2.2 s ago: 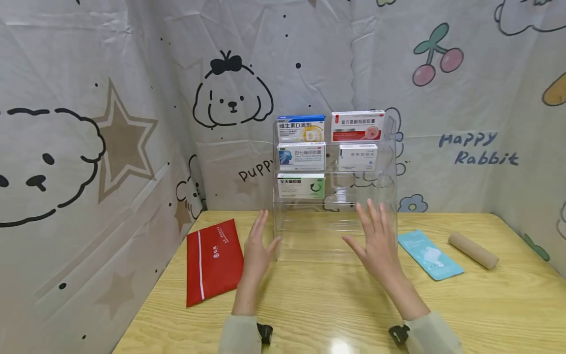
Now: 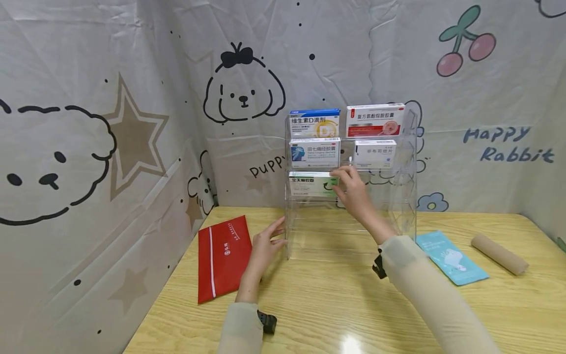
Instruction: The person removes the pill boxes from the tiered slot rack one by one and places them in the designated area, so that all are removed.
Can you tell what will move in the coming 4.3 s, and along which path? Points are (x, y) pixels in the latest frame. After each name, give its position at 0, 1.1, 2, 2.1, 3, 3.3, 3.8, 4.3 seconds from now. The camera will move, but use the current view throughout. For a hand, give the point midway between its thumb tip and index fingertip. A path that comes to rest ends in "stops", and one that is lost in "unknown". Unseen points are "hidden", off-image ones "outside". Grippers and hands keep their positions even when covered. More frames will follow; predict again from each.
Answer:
green and white pill box: (313, 184) (314, 181) (323, 176) (324, 177) (327, 222) (325, 239) (319, 263) (316, 275)
right hand: (329, 180) (331, 178) (343, 175) (345, 177) (349, 220) (346, 236) (339, 257) (334, 266)

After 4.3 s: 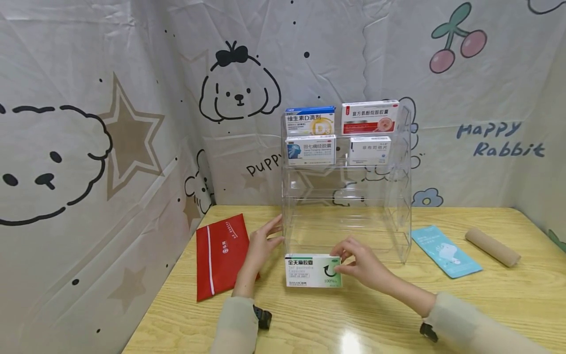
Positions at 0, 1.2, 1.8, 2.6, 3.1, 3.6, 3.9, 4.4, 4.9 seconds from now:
right hand: (331, 262) (327, 262) (326, 264) (328, 262) (333, 239) (343, 196) (354, 174) (374, 147) (372, 145)

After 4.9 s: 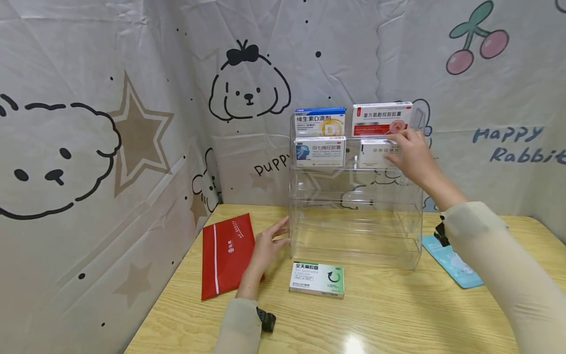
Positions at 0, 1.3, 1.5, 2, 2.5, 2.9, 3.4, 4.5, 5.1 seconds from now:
small white pill box: (380, 153) (380, 150) (380, 146) (382, 141) (391, 160) (392, 193) (388, 232) (383, 283) (380, 282)
right hand: (383, 147) (384, 146) (385, 143) (390, 141) (401, 161) (400, 192) (398, 232) (388, 275) (384, 269)

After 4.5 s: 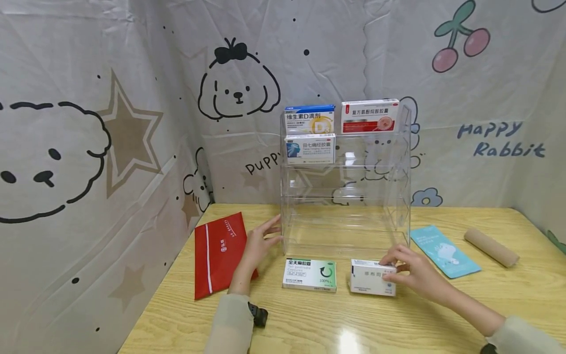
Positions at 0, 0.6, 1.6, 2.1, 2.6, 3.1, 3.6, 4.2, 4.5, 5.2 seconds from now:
right hand: (378, 269) (375, 263) (372, 266) (373, 265) (369, 239) (358, 195) (345, 162) (331, 145) (327, 143) (326, 144)

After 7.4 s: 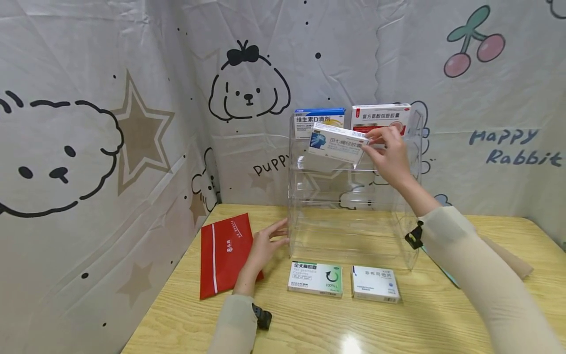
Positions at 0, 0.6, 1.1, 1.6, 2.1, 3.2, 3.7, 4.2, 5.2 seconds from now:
white pill box with blue head picture: (337, 144) (342, 198) (333, 252) (321, 301) (316, 314) (313, 317) stops
right hand: (362, 143) (369, 196) (360, 245) (348, 288) (341, 299) (335, 303) (336, 304) (336, 302) (359, 204)

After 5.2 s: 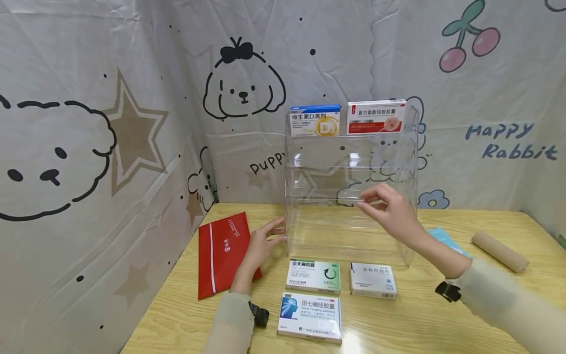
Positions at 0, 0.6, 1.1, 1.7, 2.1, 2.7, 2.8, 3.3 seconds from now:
red and white pill box: (377, 117) (377, 117) (377, 117) (376, 118) (374, 117) (375, 110) (376, 108) (383, 94)
right hand: (355, 201) (385, 130) (393, 109) (389, 107) (387, 110) (389, 103) (391, 100) (403, 90)

